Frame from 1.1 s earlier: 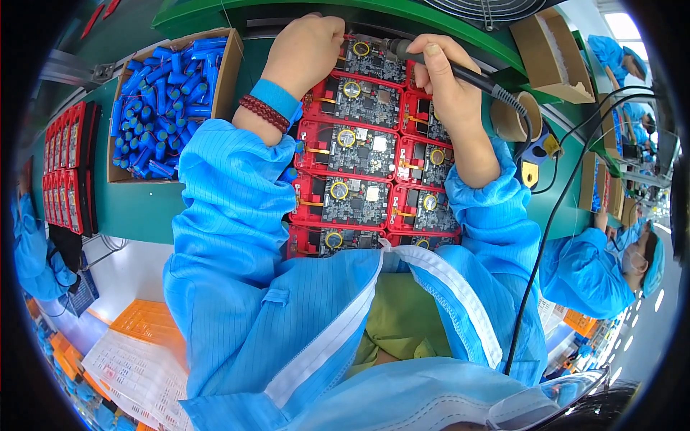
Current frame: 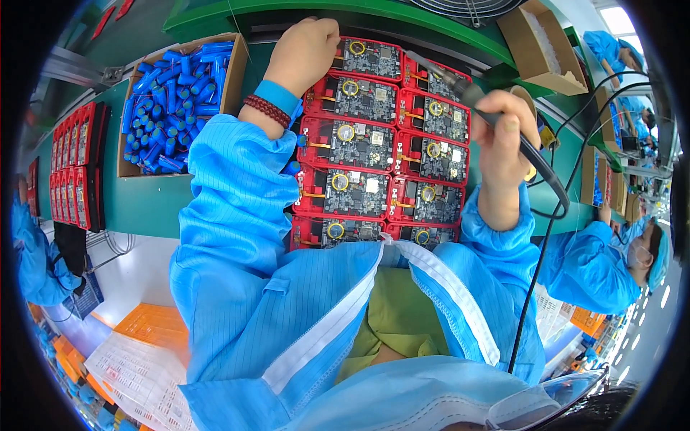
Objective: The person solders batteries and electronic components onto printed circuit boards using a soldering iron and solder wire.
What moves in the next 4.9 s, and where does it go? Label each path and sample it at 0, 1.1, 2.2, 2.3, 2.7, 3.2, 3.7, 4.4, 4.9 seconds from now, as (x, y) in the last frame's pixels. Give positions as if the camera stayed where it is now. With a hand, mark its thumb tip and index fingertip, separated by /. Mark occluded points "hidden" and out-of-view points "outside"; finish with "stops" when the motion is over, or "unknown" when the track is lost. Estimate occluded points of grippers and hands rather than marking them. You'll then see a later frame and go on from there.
black soldering iron: (482, 105) (538, 186) (454, 193) (451, 195) (492, 188) (608, 122) (497, 274) (479, 269) (484, 267)
blue cylindrical battery: hidden hidden (421, 227) (417, 228) (387, 234) (348, 241) hidden hidden hidden
left hand: (333, 37)/(329, 36) (183, 86)/(181, 78) (417, 187)/(413, 183) (412, 186)/(408, 182) (399, 170)/(396, 171) (347, 180)/(345, 184) (393, 232)/(389, 233) (397, 226)/(394, 225) (398, 225)/(395, 224)
right hand: (502, 112)/(482, 101) (560, 215)/(540, 181) (437, 193)/(455, 188) (431, 197)/(448, 191) (470, 203)/(484, 191) (607, 92)/(611, 82) (500, 287)/(484, 268) (473, 276)/(465, 265) (478, 274)/(470, 260)

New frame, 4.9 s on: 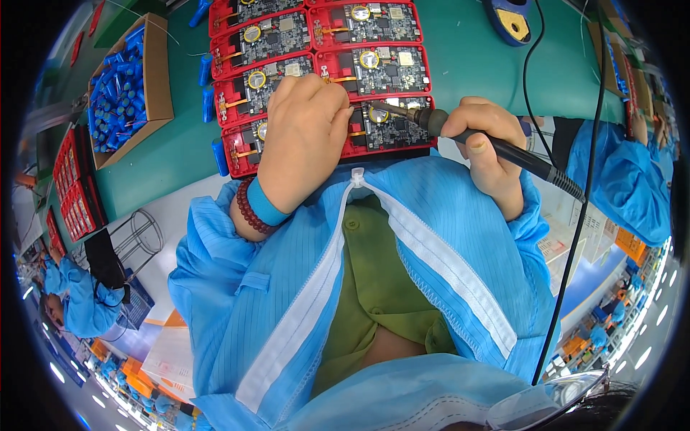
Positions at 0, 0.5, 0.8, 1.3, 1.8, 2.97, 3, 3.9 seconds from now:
black soldering iron: (472, 135) (466, 132) (465, 134) (470, 77) (489, 8) (424, 9) outside (381, 34)
blue cylindrical battery: hidden hidden hidden hidden hidden (215, 77) (251, 92) hidden
left hand: (346, 110)/(340, 109) (345, 112)/(342, 109) (346, 112)/(341, 109) (343, 113)/(340, 110) (139, 89)/(142, 85) (173, 61)/(177, 54) (224, 59)/(228, 47) (324, 77)/(321, 74)
right hand: (461, 143)/(450, 130) (453, 139)/(443, 130) (458, 143)/(447, 132) (480, 97)/(452, 68) (530, 42)/(493, 6) (429, 27)/outside (411, 26)/outside (361, 66)/(357, 23)

